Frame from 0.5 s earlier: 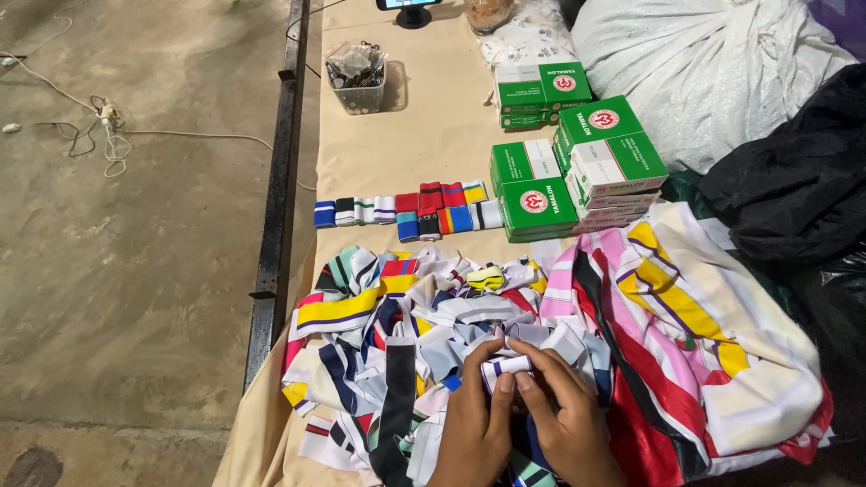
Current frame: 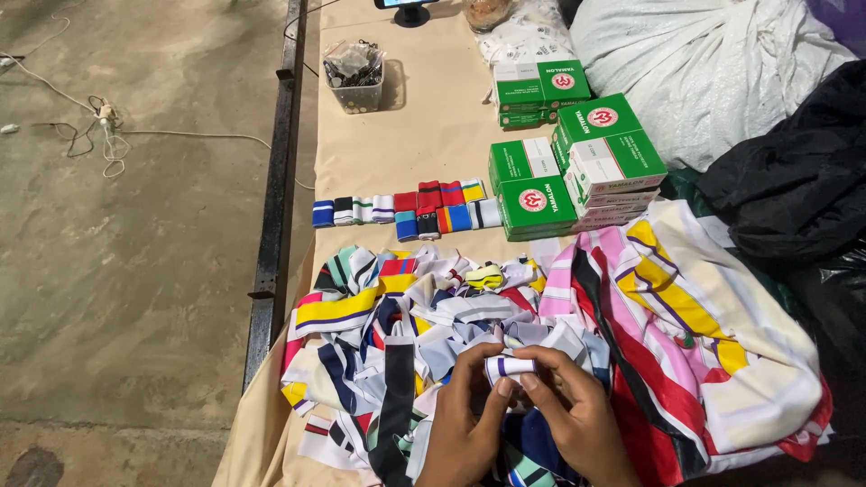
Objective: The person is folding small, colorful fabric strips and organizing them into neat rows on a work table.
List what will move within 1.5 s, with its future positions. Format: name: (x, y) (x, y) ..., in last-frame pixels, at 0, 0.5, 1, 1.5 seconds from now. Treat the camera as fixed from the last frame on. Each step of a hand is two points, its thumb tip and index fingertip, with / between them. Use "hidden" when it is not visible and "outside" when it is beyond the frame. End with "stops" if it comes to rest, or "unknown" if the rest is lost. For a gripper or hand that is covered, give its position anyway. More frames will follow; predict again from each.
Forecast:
white fabric strip with purple stripe: (509, 368) (509, 369) (502, 359) (427, 281)
left hand: (509, 376)/(505, 349) (507, 377)/(508, 360) (498, 370)/(497, 358) (423, 293)/(419, 280)
right hand: (526, 378)/(514, 356) (521, 380)/(517, 346) (516, 364)/(510, 348) (458, 296)/(460, 260)

